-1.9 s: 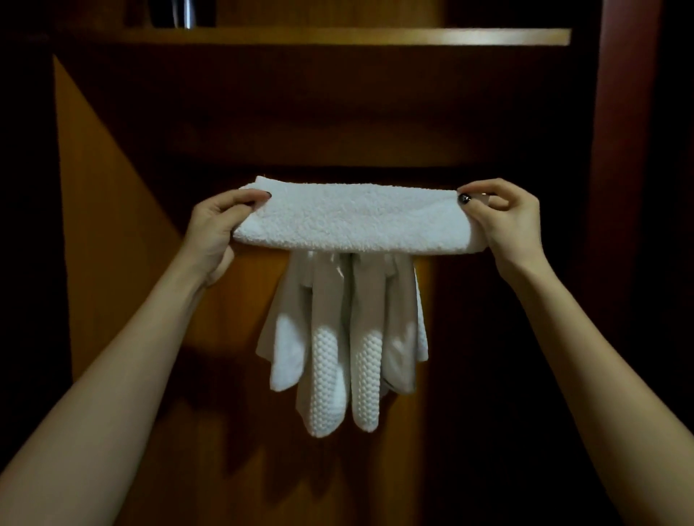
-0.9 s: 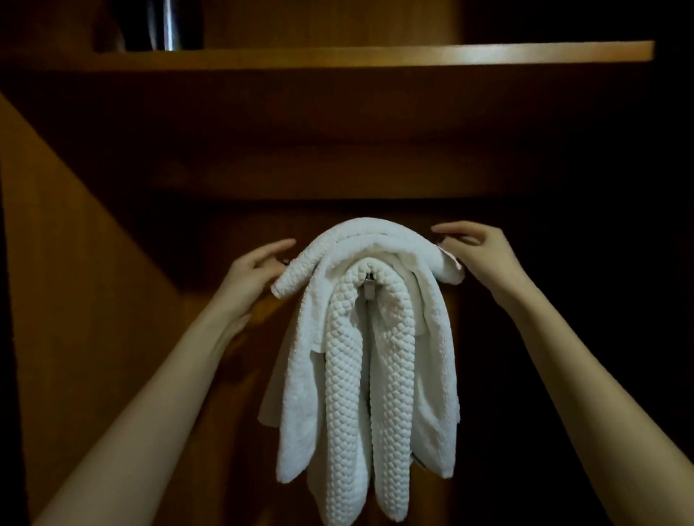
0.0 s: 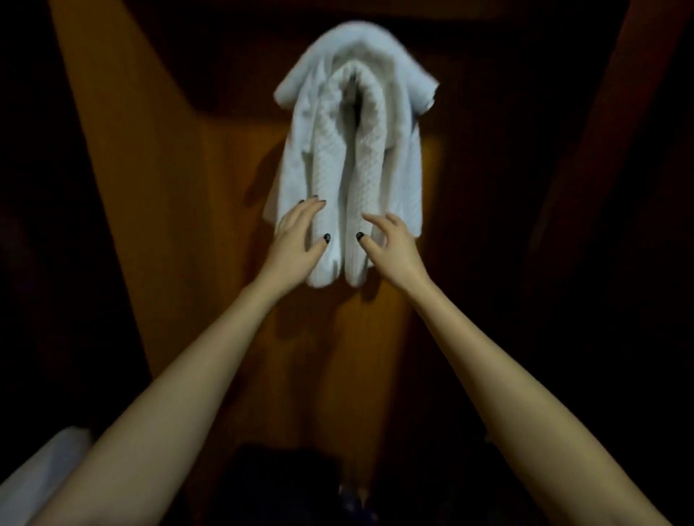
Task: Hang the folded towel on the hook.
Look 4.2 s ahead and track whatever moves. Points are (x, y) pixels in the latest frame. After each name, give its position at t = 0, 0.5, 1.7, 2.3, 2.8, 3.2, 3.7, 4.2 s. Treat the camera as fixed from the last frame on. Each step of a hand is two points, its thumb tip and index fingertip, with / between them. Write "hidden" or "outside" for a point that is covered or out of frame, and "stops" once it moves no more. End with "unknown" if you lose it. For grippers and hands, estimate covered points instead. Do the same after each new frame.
left hand: (324, 236)/(323, 204) outside outside outside outside outside outside (248, 516)/(255, 511)
right hand: (361, 235)/(366, 214) outside/(225, 516) outside outside outside outside outside (380, 472)/(377, 470)

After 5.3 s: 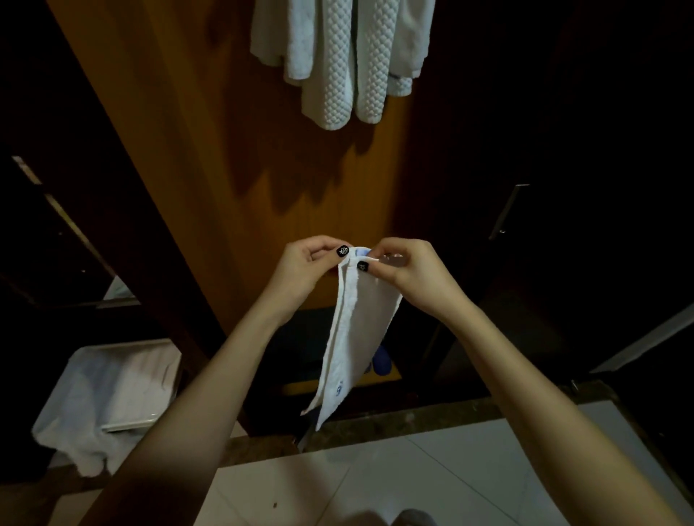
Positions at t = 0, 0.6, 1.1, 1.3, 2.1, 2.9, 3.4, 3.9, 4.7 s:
white towel with blue logo: (358, 325) (380, 281) (383, 255) (414, 246) (442, 261) (447, 274) (411, 248) (421, 249) (463, 147)
left hand: (345, 250)/(356, 247) (373, 227)/(381, 209) (343, 178)/(352, 171) (355, 181)/(358, 176) (385, 178)/(394, 171) (435, 198)/(430, 158) (414, 160)/(400, 127) (424, 157)/(406, 126) (399, 197)/(379, 201)
right hand: (359, 259)/(364, 267) (380, 215)/(387, 226) (434, 206)/(449, 218) (445, 181)/(464, 177) (459, 191)/(459, 186) (437, 188)/(444, 183) (432, 177)/(445, 175) (444, 157)/(436, 150) (519, 73)/(511, 68)

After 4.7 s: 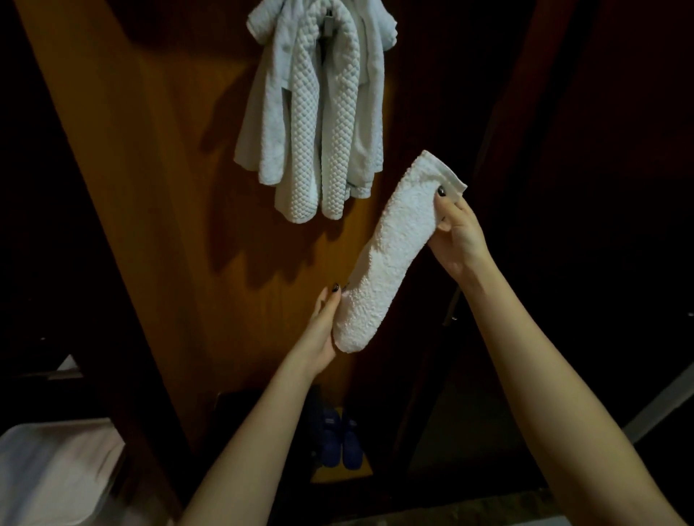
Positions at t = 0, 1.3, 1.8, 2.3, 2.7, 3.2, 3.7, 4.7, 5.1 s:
white towel with blue logo: (393, 249) (386, 310) (381, 290) (385, 319) (376, 321) (360, 333) (366, 334) (376, 331) (373, 356)
left hand: (342, 288)/(330, 288) (394, 257)/(395, 215) (378, 241)/(384, 206) (369, 237)/(375, 242) (374, 256)/(373, 257) (374, 255)/(373, 259) (371, 262)/(366, 265) (347, 296)/(376, 288) (385, 296)/(369, 289)
right hand: (430, 198)/(421, 195) (402, 220)/(398, 213) (399, 228)/(397, 223) (387, 256)/(381, 248) (389, 259)/(386, 252) (382, 262)/(381, 263) (380, 262)/(375, 256) (402, 254)/(397, 254) (395, 258)/(390, 257)

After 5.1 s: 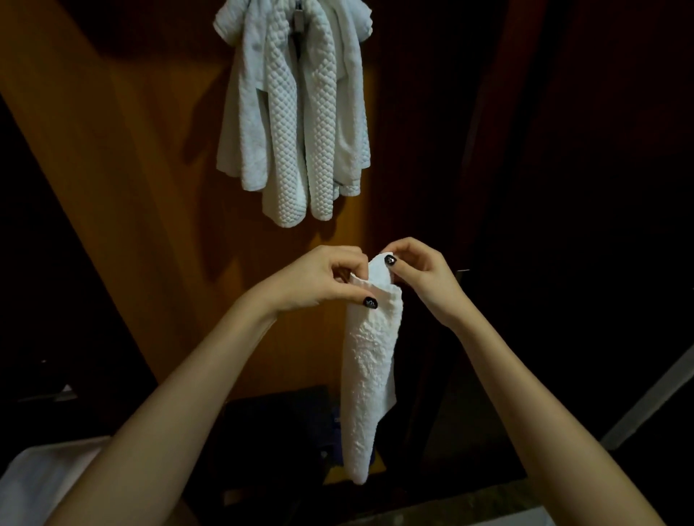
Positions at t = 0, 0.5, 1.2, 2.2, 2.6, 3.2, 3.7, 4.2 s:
white towel with blue logo: (370, 363) (356, 340) (354, 327) (363, 243) (347, 227) (349, 212) (358, 206) (369, 203)
left hand: (376, 301)/(359, 294) (373, 264)/(353, 268) (362, 253)/(342, 244) (352, 181)/(349, 163) (328, 172)/(321, 155) (320, 156)/(311, 135) (318, 145)/(304, 122) (305, 168)/(293, 137)
right hand: (386, 259)/(381, 258) (387, 262)/(387, 250) (369, 244)/(374, 245) (384, 252)/(393, 243) (380, 296)/(377, 287) (402, 266)/(398, 263) (416, 264)/(417, 277) (438, 239)/(439, 224)

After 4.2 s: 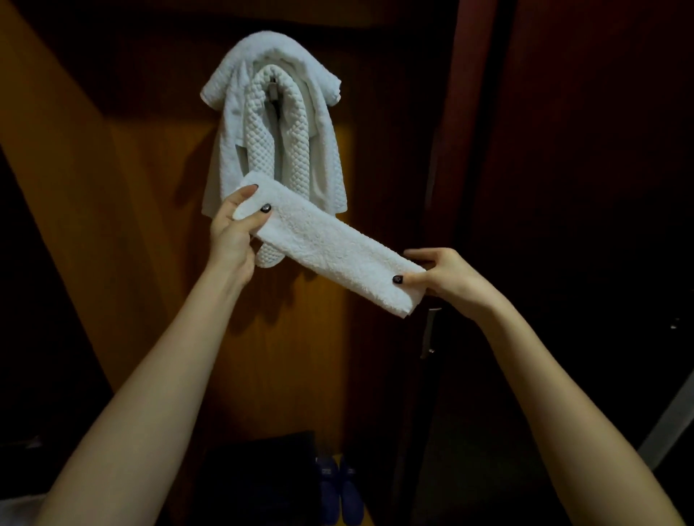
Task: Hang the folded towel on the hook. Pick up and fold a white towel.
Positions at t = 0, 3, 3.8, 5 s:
white towel with blue logo: (329, 245) (270, 31) hidden hidden
left hand: (270, 214)/(259, 187) (241, 26)/(256, 56) (254, 365)/(245, 320) unknown
right hand: (393, 279)/(396, 264) (291, 30)/(285, 63) (298, 344)/(296, 307) outside

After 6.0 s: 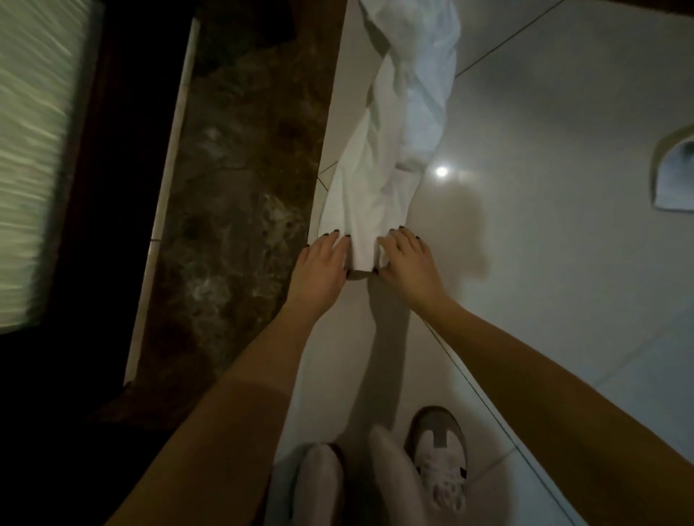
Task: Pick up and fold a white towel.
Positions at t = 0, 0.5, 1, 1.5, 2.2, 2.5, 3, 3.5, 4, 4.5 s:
long white towel: (399, 130) (391, 133) (443, 188) hidden hidden hidden hidden hidden hidden hidden
left hand: (346, 270)/(343, 239) (309, 261)/(313, 259) unknown
right hand: (377, 264)/(382, 237) (420, 255)/(418, 250) unknown

